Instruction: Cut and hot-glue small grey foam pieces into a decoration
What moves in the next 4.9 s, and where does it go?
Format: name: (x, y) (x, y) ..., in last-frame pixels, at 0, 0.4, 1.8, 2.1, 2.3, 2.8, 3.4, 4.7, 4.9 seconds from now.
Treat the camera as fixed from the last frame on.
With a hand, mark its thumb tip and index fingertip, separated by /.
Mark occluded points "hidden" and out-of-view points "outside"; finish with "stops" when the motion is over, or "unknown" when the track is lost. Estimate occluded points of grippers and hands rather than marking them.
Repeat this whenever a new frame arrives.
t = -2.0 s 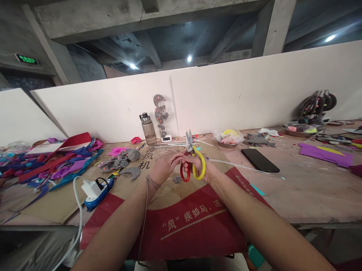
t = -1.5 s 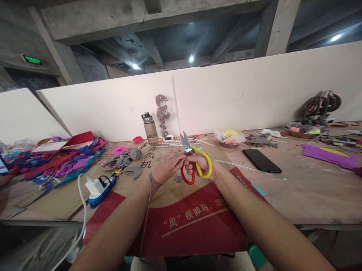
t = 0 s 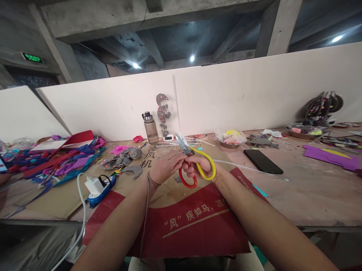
scissors with red and yellow handles: (191, 156) (188, 159) (190, 152) (190, 152) (191, 152) (195, 151) stops
left hand: (182, 160)/(187, 159) (179, 156)/(181, 157) (186, 158)/(181, 160) (186, 157)/(180, 161) (185, 155)/(181, 161) (183, 151)/(184, 153) (186, 154)/(183, 157) (186, 154)/(184, 153) (187, 157)/(183, 155)
right hand: (184, 160)/(186, 165) (181, 162)/(182, 168) (185, 157)/(184, 148) unknown

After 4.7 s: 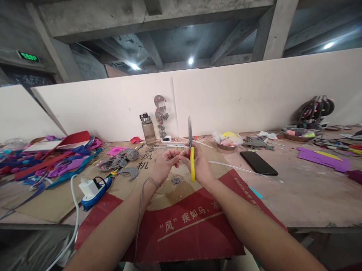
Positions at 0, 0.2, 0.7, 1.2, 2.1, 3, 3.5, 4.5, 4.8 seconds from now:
scissors with red and yellow handles: (191, 151) (190, 150) (193, 150) (191, 150) (194, 151) (170, 160) (173, 162) stops
left hand: (182, 156)/(180, 155) (184, 158)/(180, 157) (182, 157)/(180, 158) (183, 157)/(178, 160) (178, 152)/(179, 152) (173, 147)/(173, 154) (181, 156)/(180, 155) (185, 156)/(182, 159) (182, 154)/(181, 157)
right hand: (179, 157)/(185, 146) (180, 156)/(185, 147) (181, 154)/(186, 146) (180, 156)/(186, 146) (183, 152)/(189, 147) (181, 153)/(183, 153) (182, 153)/(185, 151) (180, 156)/(183, 149) (184, 150)/(184, 150)

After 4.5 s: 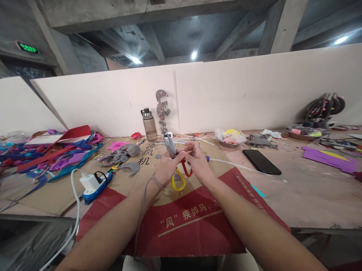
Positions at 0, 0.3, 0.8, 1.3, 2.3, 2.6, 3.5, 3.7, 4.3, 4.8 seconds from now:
scissors with red and yellow handles: (176, 160) (176, 160) (176, 162) (174, 161) (173, 161) (174, 161) (175, 161) (175, 162) (175, 164) (176, 168)
left hand: (187, 153)/(184, 156) (184, 150)/(183, 154) (185, 153)/(183, 155) (186, 157)/(183, 157) (183, 152)/(183, 155) (184, 153)/(183, 155) (186, 154)/(184, 157) (185, 151)/(183, 156) (188, 157)/(186, 160) (185, 162)/(186, 165)
right hand: (182, 153)/(186, 146) (187, 146)/(186, 147) (186, 152)/(185, 154) (185, 153)/(185, 158) (187, 149)/(186, 152) (185, 152)/(185, 154) (182, 154)/(187, 151) (184, 149)/(187, 152) (184, 153)/(183, 158) (184, 157)/(182, 162)

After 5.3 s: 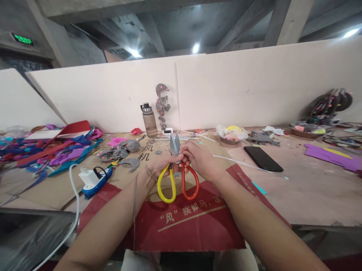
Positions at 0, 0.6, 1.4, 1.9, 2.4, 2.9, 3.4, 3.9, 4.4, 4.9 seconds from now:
scissors with red and yellow handles: (176, 165) (173, 157) stops
left hand: (184, 157)/(186, 159) (185, 148)/(184, 150) (188, 150)/(185, 153) (184, 147)/(183, 152) (186, 150)/(183, 153) (186, 149)/(185, 151) (186, 149)/(183, 151) (185, 148)/(184, 152) (188, 151)/(185, 151) (186, 148)/(184, 151)
right hand: (185, 150)/(181, 156) (183, 147)/(188, 146) (184, 150)/(185, 146) (185, 145)/(185, 146) (188, 149)/(188, 152) (187, 148)/(188, 152) (184, 149)/(187, 150) (180, 150)/(186, 146) (184, 147)/(185, 149) (189, 138)/(191, 149)

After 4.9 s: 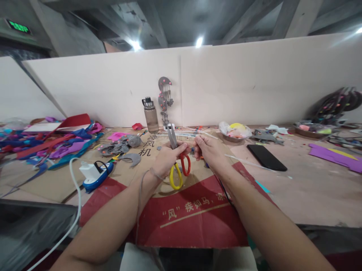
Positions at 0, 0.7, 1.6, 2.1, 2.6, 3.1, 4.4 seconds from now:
scissors with red and yellow handles: (176, 154) (176, 154) (171, 150) (202, 139) (204, 137) (213, 134) (151, 134)
small grey foam cutout: hidden hidden (179, 170) (179, 170) (179, 169) (176, 144) hidden
left hand: (190, 144)/(187, 147) (191, 146)/(187, 148) (168, 128)/(176, 135) (179, 137)/(182, 138) (179, 173)/(179, 167) (178, 138)/(179, 139) (142, 121)/(145, 126)
right hand: (194, 134)/(195, 146) (187, 142)/(191, 143) (181, 150)/(183, 141) (188, 140)/(191, 134) (190, 141)/(191, 141) (199, 133)/(200, 128) (175, 158)/(175, 153)

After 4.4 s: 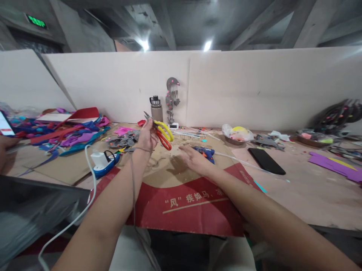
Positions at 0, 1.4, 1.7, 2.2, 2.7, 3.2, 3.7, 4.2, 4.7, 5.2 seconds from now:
scissors with red and yellow handles: (158, 129) (159, 132) (167, 136) (183, 141) (193, 141) (204, 135) (202, 138) (193, 140) (197, 139) (201, 136)
small grey foam cutout: hidden hidden hidden (173, 129) (176, 128) (183, 132) (190, 134) (179, 131) (179, 129) (189, 135)
left hand: (151, 116)/(154, 121) (153, 122)/(153, 124) (164, 121)/(163, 126) (178, 129)/(175, 130) (181, 131)/(178, 132) (186, 137)/(182, 141) (188, 138)/(183, 143) (181, 132)/(177, 133) (180, 131)/(177, 132) (188, 138)/(183, 142)
right hand: (180, 153)/(179, 149) (173, 261)/(151, 251) (185, 135)/(186, 135) (177, 150)/(182, 140) (183, 141)/(189, 137) (190, 137)/(198, 131) (189, 138)/(195, 134) (183, 141)/(188, 136) (188, 138)/(190, 139) (190, 138)/(196, 132)

